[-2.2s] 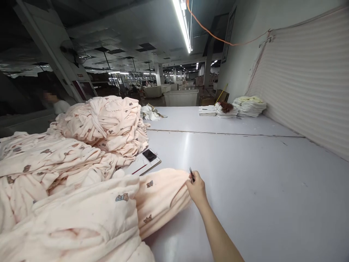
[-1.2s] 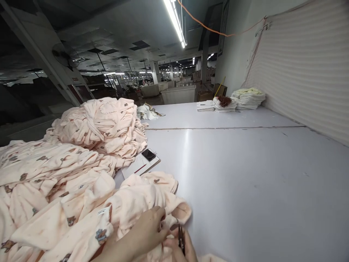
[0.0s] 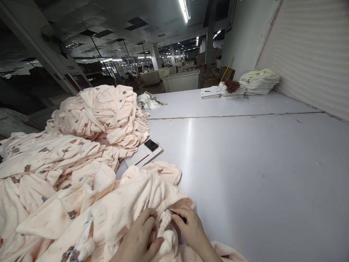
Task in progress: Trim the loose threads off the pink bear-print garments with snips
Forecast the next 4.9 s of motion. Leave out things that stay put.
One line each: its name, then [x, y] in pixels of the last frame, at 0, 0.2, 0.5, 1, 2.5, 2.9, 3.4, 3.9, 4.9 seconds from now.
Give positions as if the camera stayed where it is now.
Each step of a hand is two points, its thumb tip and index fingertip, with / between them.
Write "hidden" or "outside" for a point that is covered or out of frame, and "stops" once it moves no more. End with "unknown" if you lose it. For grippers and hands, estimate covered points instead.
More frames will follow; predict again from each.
black thread snips: [178, 215] [180, 219] [180, 217] [175, 224] [176, 218] [173, 220] [172, 214] [179, 214] outside
pink bear-print garment: [123, 215] [122, 215] [122, 217] [121, 219] [122, 216] [121, 219] [120, 215] [121, 212] [90, 259]
left hand: [157, 237]/[158, 233] [157, 237]/[158, 234] [157, 237]/[156, 236] [157, 236]/[156, 234] [159, 218]/[165, 214] [159, 219]/[165, 216] [151, 217]/[151, 214] unknown
right hand: [175, 215]/[169, 214] [176, 218]/[170, 216] [174, 219]/[169, 216] [173, 224]/[166, 217] [172, 219]/[169, 211] [170, 220]/[167, 214] [172, 215]/[168, 208] [169, 216]/[171, 216] outside

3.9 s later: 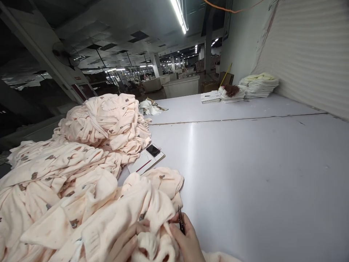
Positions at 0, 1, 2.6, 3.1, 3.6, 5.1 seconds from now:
black thread snips: [181, 221] outside [160, 190] [166, 196] [157, 185] [154, 185]
pink bear-print garment: [123, 218] outside [109, 203] [111, 207] [106, 206] [104, 208]
right hand: [171, 223]/[173, 223] outside [152, 192]/[155, 188] [161, 196]/[161, 195] [151, 188]/[153, 188] [151, 186]/[150, 185]

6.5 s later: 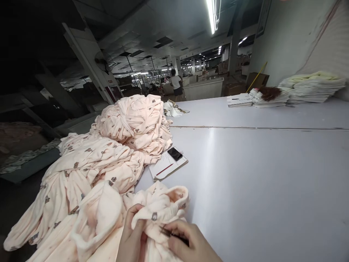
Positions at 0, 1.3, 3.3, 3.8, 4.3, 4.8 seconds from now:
black thread snips: [174, 236] [185, 237] hidden [160, 197] [158, 180] [156, 169]
pink bear-print garment: [128, 222] [126, 222] outside outside hidden hidden
red pencil: [164, 170] [164, 170] [164, 170] [164, 170] [163, 170] [171, 159]
left hand: [147, 213]/[143, 211] [167, 221]/[168, 215] unknown
right hand: [172, 237]/[166, 230] [173, 238]/[175, 242] unknown

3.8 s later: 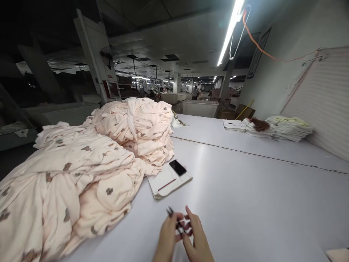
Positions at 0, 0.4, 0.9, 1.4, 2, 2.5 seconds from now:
black thread snips: [176, 221] [164, 197] [156, 182] [156, 182] [160, 182] hidden
red pencil: [166, 185] [164, 183] [174, 172] [174, 172] [169, 176] hidden
right hand: [189, 226]/[187, 205] [164, 178]/[166, 177] [167, 167]/[168, 171] [167, 168]/[167, 171] [165, 170]/[166, 170] [138, 159]/[137, 155]

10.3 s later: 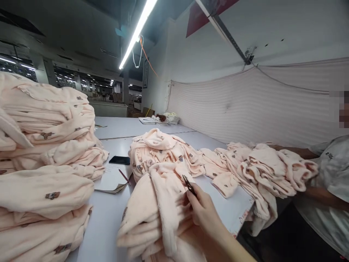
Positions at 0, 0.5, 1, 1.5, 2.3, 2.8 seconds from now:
black thread snips: [189, 186] [212, 181] [200, 183] [189, 188] [187, 184] [183, 182]
pink bear-print garment: [161, 211] [179, 217] [170, 199] [166, 188] [168, 186] [168, 185]
right hand: [191, 187]/[185, 182] [210, 182]/[208, 182] [197, 184]/[192, 181] [189, 191]/[185, 190] [188, 187]/[184, 185] [185, 183]/[180, 182]

